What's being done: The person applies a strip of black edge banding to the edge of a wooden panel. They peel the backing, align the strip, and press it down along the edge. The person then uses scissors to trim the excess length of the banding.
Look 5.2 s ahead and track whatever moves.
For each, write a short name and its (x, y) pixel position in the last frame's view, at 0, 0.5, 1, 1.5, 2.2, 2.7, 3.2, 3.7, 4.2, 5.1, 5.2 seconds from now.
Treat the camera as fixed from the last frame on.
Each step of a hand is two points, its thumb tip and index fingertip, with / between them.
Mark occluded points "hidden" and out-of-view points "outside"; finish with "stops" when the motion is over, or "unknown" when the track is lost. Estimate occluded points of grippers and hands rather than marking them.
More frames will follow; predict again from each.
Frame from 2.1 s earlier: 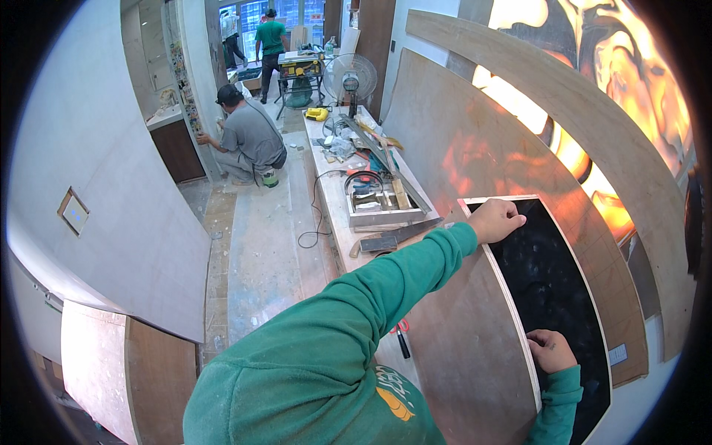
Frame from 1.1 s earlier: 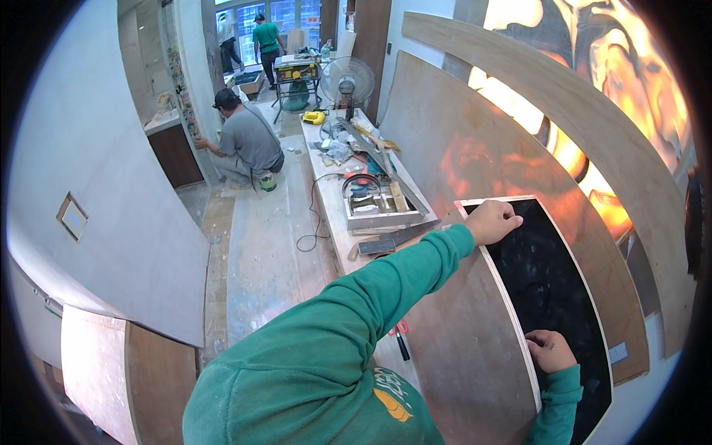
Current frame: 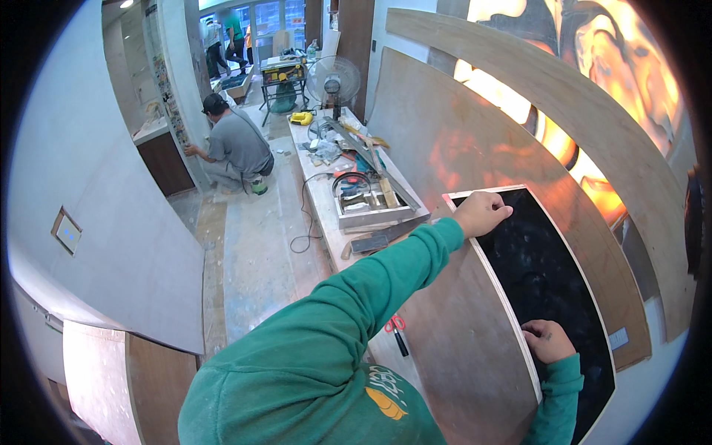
black edge banding strip: hidden hidden hidden hidden hidden (378, 278) (378, 278) (378, 278) (384, 280) (382, 267) (382, 259)
left hand: (509, 211)/(500, 215) (508, 212)/(499, 216) (508, 212)/(498, 215) (508, 211)/(498, 214) (502, 208)/(493, 213) (502, 195)/(501, 204) (335, 308)/(329, 304) (358, 309)/(358, 307) (373, 304)/(371, 297) (357, 266)/(360, 257) (356, 254)/(360, 240)
right hand: (523, 335)/(524, 330) (523, 334)/(524, 330) (523, 334)/(524, 329) (523, 334)/(524, 329) (522, 331)/(525, 326) (551, 302)/(553, 326) (558, 307)/(558, 304) (537, 296)/(542, 297) (551, 306)/(552, 314) stops

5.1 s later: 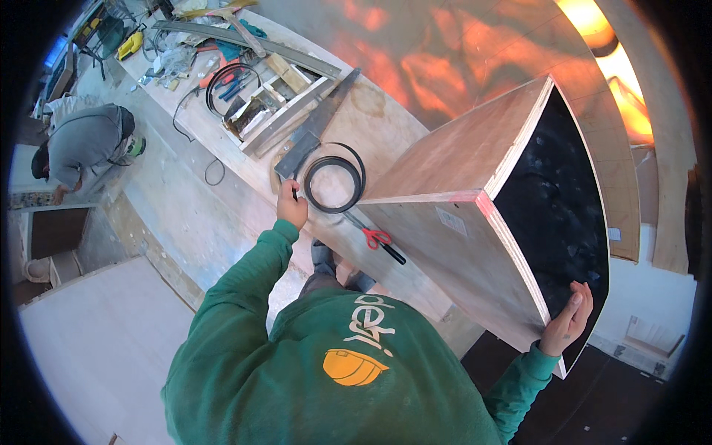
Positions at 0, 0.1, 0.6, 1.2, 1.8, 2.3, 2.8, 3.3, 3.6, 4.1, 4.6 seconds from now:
black edge banding strip: (332, 182) (330, 181) (319, 189) (317, 197) (469, 264) (495, 229) (507, 227) (430, 235) (421, 225) (430, 231) (423, 245)
left hand: (300, 198)/(297, 185) (294, 194)/(288, 173) (236, 178)/(248, 164) (340, 204)/(324, 167) (421, 315)/(470, 299) (440, 286)/(432, 252) (434, 286)/(438, 268) (389, 297)/(392, 266) (379, 302)/(383, 264) (386, 300)/(390, 267) (380, 298)/(387, 274)
right hand: (579, 296)/(574, 285) (579, 295)/(574, 285) (571, 286)/(566, 282) (575, 289)/(570, 282) (510, 276)/(464, 240) (470, 261)/(449, 233) (633, 127)/(622, 112) (552, 105)/(544, 73) (546, 104)/(533, 66) (551, 101)/(540, 71) (540, 69)/(543, 70)

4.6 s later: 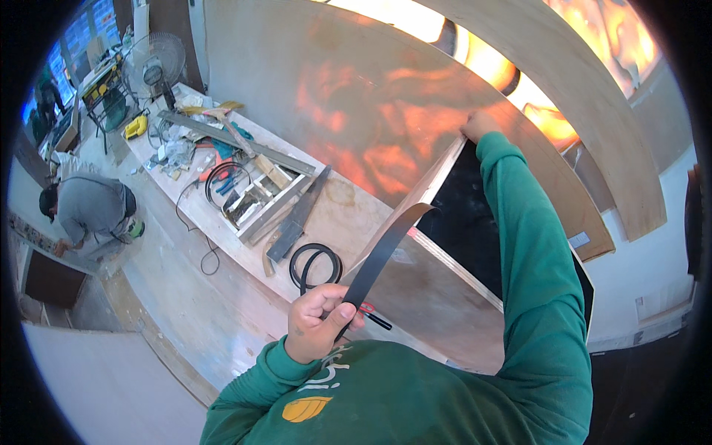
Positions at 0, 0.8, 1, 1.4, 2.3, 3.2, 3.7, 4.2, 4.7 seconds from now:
black edge banding strip: (373, 265) (372, 275) (379, 278) (359, 248) (450, 208) (423, 198) (410, 203) stops
left hand: (349, 307)/(353, 293) (348, 309)/(355, 300) (352, 316)/(358, 304) (334, 291)/(340, 272) (416, 265)/(413, 246) (415, 235)/(413, 209) (392, 237)/(390, 222) (388, 238)/(388, 227) (386, 240)/(388, 228)
right hand: (463, 128)/(467, 127) (466, 128)/(471, 127) (459, 124)/(466, 123) (432, 173)/(421, 191) (498, 128)/(497, 119) (459, 129)/(462, 127) (457, 127)/(463, 133) (454, 126)/(461, 131) (457, 126)/(457, 129)

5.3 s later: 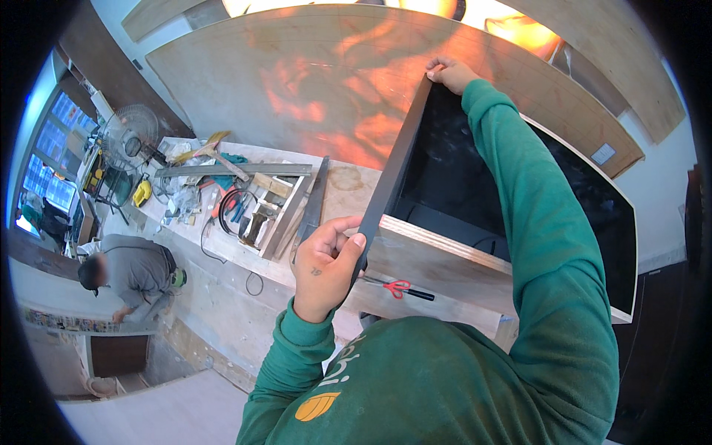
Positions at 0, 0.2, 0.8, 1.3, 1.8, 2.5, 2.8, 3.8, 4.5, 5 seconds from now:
black edge banding strip: (389, 178) (391, 179) (391, 181) (387, 179) (389, 179) (390, 178) (391, 177) (390, 176) (389, 173) (407, 166)
left hand: (361, 237)/(362, 222) (361, 236)/(362, 220) (361, 233)/(362, 219) (358, 231)/(362, 221) (361, 234)/(361, 226) (363, 227)/(372, 237) (366, 227)/(375, 236) (364, 229)/(376, 238) (363, 228)/(376, 240) (379, 221)/(392, 235)
right hand: (427, 72)/(429, 73) (427, 73)/(428, 73) (425, 72)/(429, 73) (423, 72)/(427, 75) (424, 72)/(427, 74) (424, 72)/(429, 75) (424, 72)/(429, 76) (424, 71)/(429, 76) (423, 71)/(429, 75) (439, 72)/(445, 77)

